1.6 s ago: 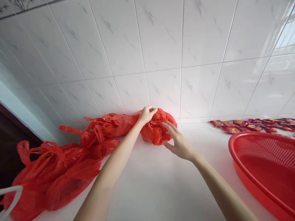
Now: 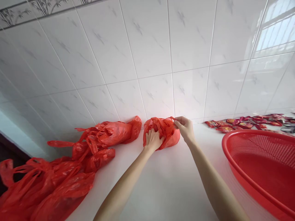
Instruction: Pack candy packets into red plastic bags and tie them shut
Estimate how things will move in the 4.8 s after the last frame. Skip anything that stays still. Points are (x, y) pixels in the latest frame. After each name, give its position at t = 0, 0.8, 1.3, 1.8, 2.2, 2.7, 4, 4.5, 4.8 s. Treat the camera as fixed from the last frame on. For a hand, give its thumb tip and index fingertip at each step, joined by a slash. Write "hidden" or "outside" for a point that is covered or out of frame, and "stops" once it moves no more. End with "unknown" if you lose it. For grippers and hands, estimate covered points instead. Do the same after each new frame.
bundle of red plastic bags: (161, 133) (178, 128) (169, 128) (172, 126) (174, 125) (171, 124) stops
single red plastic bag: hidden (192, 120) (209, 120) (229, 126) (225, 128) (222, 130) (198, 131) (186, 135) (181, 134)
left hand: (163, 135)/(161, 132) (184, 134)/(180, 129) (179, 131)/(174, 127) unknown
right hand: (174, 121)/(173, 121) (197, 110)/(197, 111) (245, 102)/(244, 101) (261, 102)/(262, 103) (249, 103)/(249, 105) (243, 105)/(243, 111) (222, 109)/(226, 115) (184, 133)/(189, 110) (195, 129)/(189, 125)

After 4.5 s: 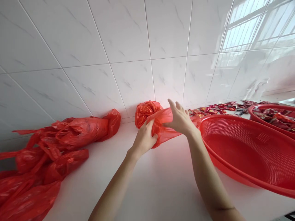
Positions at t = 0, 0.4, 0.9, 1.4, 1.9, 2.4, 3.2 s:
single red plastic bag: (165, 125) (161, 125) (161, 118) (158, 130) (159, 127) (159, 151) (158, 141)
left hand: (153, 133)/(159, 117) (148, 128)/(151, 120) (141, 123)/(142, 113) (160, 132)/(162, 125) (148, 146)/(150, 128) (152, 144)/(153, 144) (152, 140)/(156, 136)
right hand: (164, 124)/(168, 101) (174, 119)/(168, 115) (185, 114)/(178, 107) (171, 119)/(161, 115) (179, 115)/(176, 105) (156, 144)/(153, 149) (158, 135)/(159, 132)

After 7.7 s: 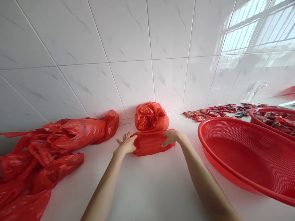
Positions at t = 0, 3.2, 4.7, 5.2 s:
single red plastic bag: (152, 143) (149, 164) stops
left hand: (134, 149)/(138, 136) outside outside (151, 216)/(155, 220)
right hand: (160, 142)/(161, 137) (164, 172)/(159, 163) (166, 173)/(160, 165) (167, 173)/(162, 167)

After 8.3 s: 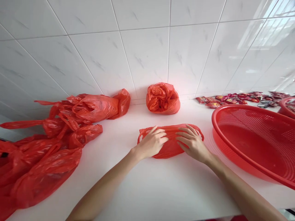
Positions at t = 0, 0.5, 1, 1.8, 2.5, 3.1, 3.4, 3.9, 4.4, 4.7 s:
single red plastic bag: (171, 141) (171, 136) stops
left hand: (161, 141)/(167, 145) (154, 141)/(160, 137) (155, 139)/(158, 138) (153, 136)/(158, 133) (150, 141)/(158, 134) (151, 140)/(157, 133) (153, 139)/(157, 133) (153, 137)/(157, 133) (151, 138)/(157, 134) (150, 139)/(156, 135)
right hand: (179, 140)/(174, 142) (182, 140)/(179, 137) (187, 142)/(179, 135) (186, 137)/(182, 135) (189, 141)/(182, 134) (187, 138)/(182, 133) (187, 135)/(183, 132) (187, 137)/(182, 134) stops

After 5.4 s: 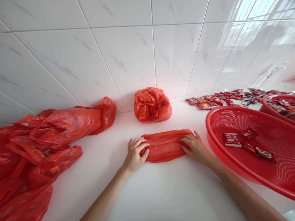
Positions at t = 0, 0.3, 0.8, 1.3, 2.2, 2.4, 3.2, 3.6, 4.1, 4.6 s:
handful of candy packets: (247, 144) (247, 144) (247, 144) (248, 143) (234, 142) (230, 142) (227, 139) (234, 129) (162, 156) (164, 154)
left hand: (146, 149)/(150, 147) (146, 147)/(149, 146) (146, 146)/(149, 145) (146, 146)/(149, 144) (146, 146)/(149, 145) (146, 147)/(149, 146) (146, 147)/(149, 146) (147, 148)/(150, 146) (148, 151)/(151, 146) (157, 156)/(161, 149)
right hand: (183, 145)/(178, 144) (179, 146)/(175, 146) (229, 133)/(223, 115) (261, 146)/(233, 129) unknown

